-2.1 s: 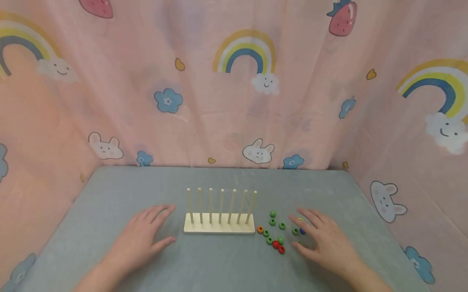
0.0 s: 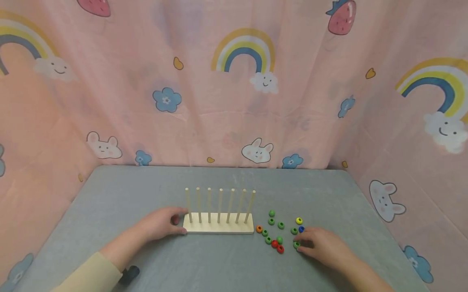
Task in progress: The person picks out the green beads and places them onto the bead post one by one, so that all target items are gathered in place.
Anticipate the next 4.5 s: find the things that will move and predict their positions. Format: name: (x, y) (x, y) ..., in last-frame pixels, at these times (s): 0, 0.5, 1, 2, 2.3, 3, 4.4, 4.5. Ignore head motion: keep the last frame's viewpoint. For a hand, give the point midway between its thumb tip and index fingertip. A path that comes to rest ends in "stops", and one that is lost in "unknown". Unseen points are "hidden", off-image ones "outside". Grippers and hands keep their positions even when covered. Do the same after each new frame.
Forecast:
green wooden bead: (296, 244) (294, 240) (285, 223) (258, 189) (256, 190) (253, 193) (246, 220) (245, 220)
right hand: (300, 247) (299, 241) (290, 225) (265, 190) (262, 191) (259, 194) (253, 223) (252, 222)

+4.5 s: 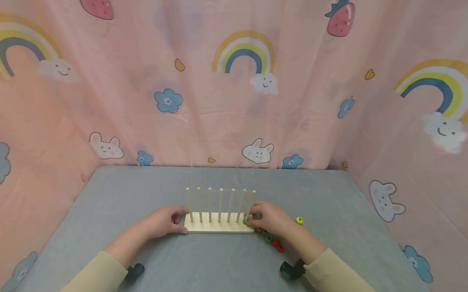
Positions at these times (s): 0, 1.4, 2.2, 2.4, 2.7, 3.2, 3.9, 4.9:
green wooden bead: (280, 240) (280, 240) (279, 239) (279, 238) (280, 231) (279, 215) (266, 192) (255, 189)
right hand: (253, 221) (290, 236) (284, 240) (284, 239) (286, 233) (285, 216) (271, 194) (260, 192)

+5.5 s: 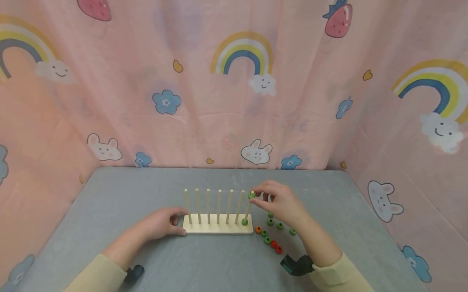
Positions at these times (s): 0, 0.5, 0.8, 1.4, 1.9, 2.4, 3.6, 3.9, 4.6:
green wooden bead: (252, 195) (248, 210) (246, 217) stops
green wooden bead: (292, 232) (292, 232) (292, 232) (292, 232) (292, 232) (292, 232) (292, 229) (292, 225) (274, 208)
right hand: (256, 198) (253, 215) (251, 221) (253, 218) (281, 216) (299, 225) (297, 229) (297, 227) (280, 208)

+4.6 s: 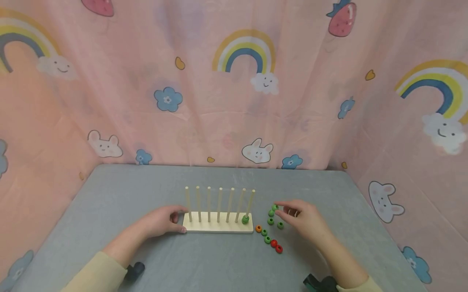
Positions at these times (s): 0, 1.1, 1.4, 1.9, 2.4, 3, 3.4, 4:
green wooden bead: (275, 208) (255, 190) (253, 189) (251, 196) (247, 211) (247, 215) stops
right hand: (280, 207) (261, 190) (259, 190) (257, 199) (253, 215) (254, 214) (267, 210) (291, 216)

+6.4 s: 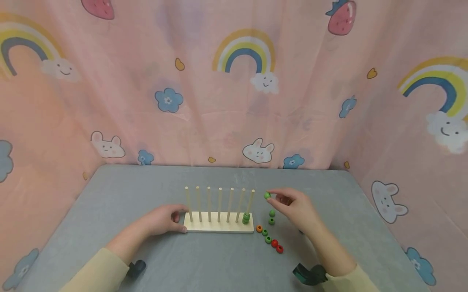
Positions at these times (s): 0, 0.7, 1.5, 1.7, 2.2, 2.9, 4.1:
green wooden bead: (268, 195) (255, 188) (252, 193) (251, 197) (248, 209) (248, 213) (248, 213)
right hand: (273, 196) (262, 189) (257, 195) (257, 200) (254, 212) (257, 209) (279, 210)

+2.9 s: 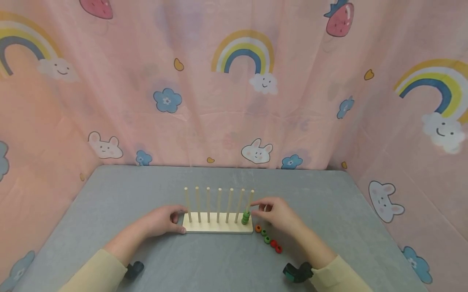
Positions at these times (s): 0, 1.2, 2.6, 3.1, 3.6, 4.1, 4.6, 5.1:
green wooden bead: (271, 213) (271, 213) (271, 207) (269, 193) (263, 188) (254, 189) (252, 190) (249, 202)
right hand: (256, 209) (278, 211) (277, 206) (275, 194) (269, 188) (260, 189) (259, 191) (256, 204)

